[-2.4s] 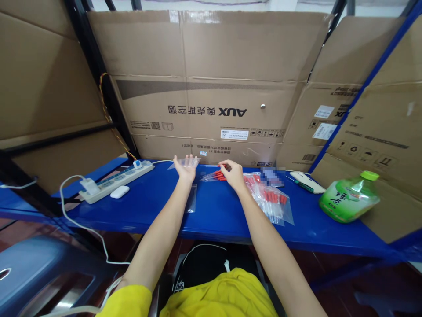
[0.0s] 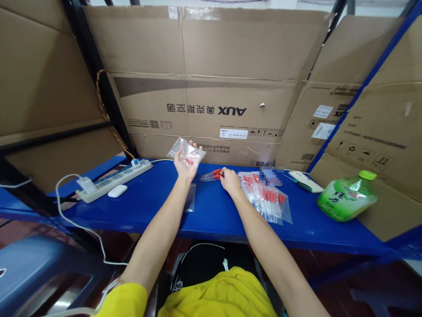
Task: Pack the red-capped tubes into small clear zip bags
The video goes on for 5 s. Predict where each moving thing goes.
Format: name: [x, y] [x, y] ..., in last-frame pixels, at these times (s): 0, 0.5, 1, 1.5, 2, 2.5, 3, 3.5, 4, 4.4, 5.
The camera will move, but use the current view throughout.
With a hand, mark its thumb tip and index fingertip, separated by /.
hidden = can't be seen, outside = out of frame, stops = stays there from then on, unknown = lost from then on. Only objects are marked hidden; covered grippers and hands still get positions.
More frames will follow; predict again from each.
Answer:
clear zip bag: [186, 153] [182, 159] [189, 159] [203, 162] [196, 160] [189, 160] [187, 159] [198, 160] [206, 161] [202, 162] [193, 162]
red-capped tube: hidden [214, 172] [210, 163] [207, 165] hidden hidden hidden hidden hidden hidden hidden
red-capped tube: hidden hidden hidden hidden hidden [216, 179] [215, 161] [209, 163] [208, 164] hidden hidden
left hand: [183, 149]/[184, 141] [178, 154]/[181, 149] [185, 155]/[189, 150] [204, 159]/[207, 151] [195, 157]/[197, 152] [186, 157]/[188, 153] [182, 156]/[183, 154] [198, 157]/[200, 151] [208, 161]/[211, 152] [204, 160]/[206, 153] [193, 159]/[193, 155]
right hand: [222, 178]/[221, 175] [222, 170]/[219, 170] [216, 166]/[214, 165] [212, 169]/[210, 170] [223, 168]/[218, 167] [226, 180]/[222, 178] [223, 164]/[220, 163] [217, 166]/[215, 164] [219, 167]/[217, 166] [221, 168]/[213, 164] [224, 178]/[220, 177]

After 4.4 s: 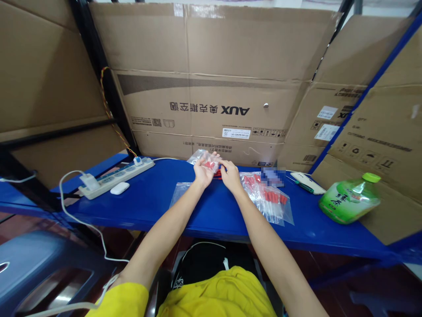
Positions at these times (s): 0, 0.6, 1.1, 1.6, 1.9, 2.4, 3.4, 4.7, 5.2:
clear zip bag: [204, 160] [195, 160] [189, 158] [206, 159] [208, 160] [200, 160] [193, 159] [193, 158] [204, 159]
red-capped tube: hidden [217, 178] [218, 160] [212, 163] [210, 163] hidden hidden hidden hidden
red-capped tube: hidden hidden hidden hidden hidden hidden [213, 172] [216, 161] [212, 162]
left hand: [206, 159]/[208, 152] [195, 158]/[195, 153] [188, 156]/[188, 152] [208, 160]/[210, 148] [210, 161]/[213, 150] [202, 159]/[203, 151] [194, 157]/[194, 150] [194, 157]/[193, 148] [207, 160]/[210, 150]
right hand: [223, 167]/[215, 162] [225, 177]/[222, 176] [226, 161]/[225, 160] [220, 165]/[218, 163] [222, 165]/[219, 164] [226, 167]/[220, 162] [223, 174]/[218, 172] [224, 164]/[220, 163] [222, 165]/[218, 163]

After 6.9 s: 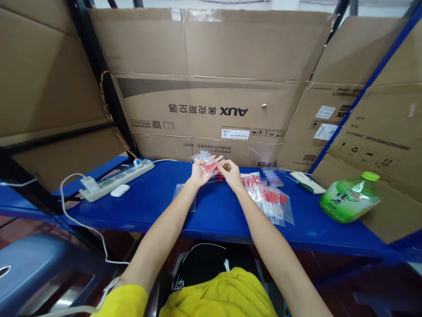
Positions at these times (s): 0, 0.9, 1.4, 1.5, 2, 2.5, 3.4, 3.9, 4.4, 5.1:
clear zip bag: [206, 163] [209, 164] [209, 167] [210, 168] [216, 166] [222, 170] [218, 171] stops
right hand: [217, 166]/[222, 167] [220, 165]/[221, 164] [221, 167]/[220, 166] [221, 167]/[219, 165] [227, 158]/[227, 160] [230, 157]/[231, 158] [222, 162]/[222, 162] stops

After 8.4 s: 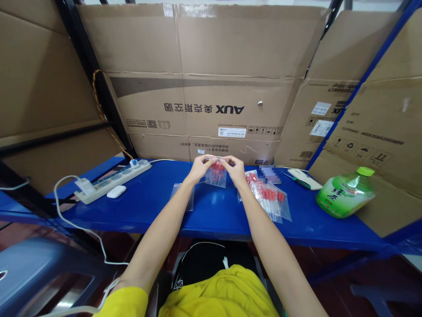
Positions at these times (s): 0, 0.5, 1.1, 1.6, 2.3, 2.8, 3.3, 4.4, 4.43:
clear zip bag: [216, 172] [219, 172] [218, 172] [217, 171] [221, 171] [239, 184] [253, 202] [248, 197] [248, 197]
left hand: [219, 159]/[218, 160] [220, 160]/[219, 160] [221, 160]/[220, 161] [217, 158]/[217, 159] [214, 156]/[213, 159] [219, 160]/[219, 169] [202, 151]/[206, 162] [181, 150]/[188, 158] [181, 150]/[188, 159]
right hand: [221, 160]/[222, 161] [222, 159]/[223, 160] [221, 160]/[220, 161] [222, 158]/[221, 161] [228, 157]/[225, 160] [242, 165]/[240, 170] [258, 185]/[259, 186] [242, 210]/[234, 204] [242, 209]/[234, 203]

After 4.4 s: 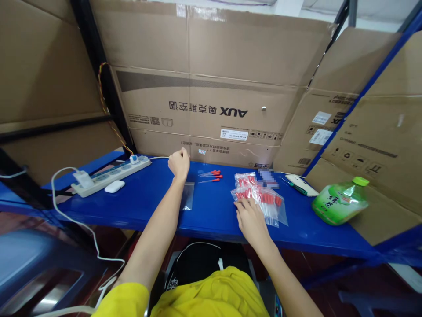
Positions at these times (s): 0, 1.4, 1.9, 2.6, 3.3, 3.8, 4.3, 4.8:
clear zip bag: [186, 195] [185, 198] [193, 181] [210, 164] [212, 166] [218, 168] [224, 163] [212, 157]
left hand: [183, 149]/[189, 158] [186, 187]/[189, 181] [189, 153]/[188, 156] [209, 163]/[207, 168] [211, 167]/[209, 170] [214, 168]/[212, 172] [217, 165]/[213, 173] [211, 154]/[210, 155]
right hand: [240, 210]/[232, 204] [201, 174]/[199, 173] [203, 176]/[202, 175] [208, 169]/[208, 166] [215, 167]/[214, 169] [217, 168]/[220, 164] [225, 168]/[224, 163] [214, 165]/[218, 163]

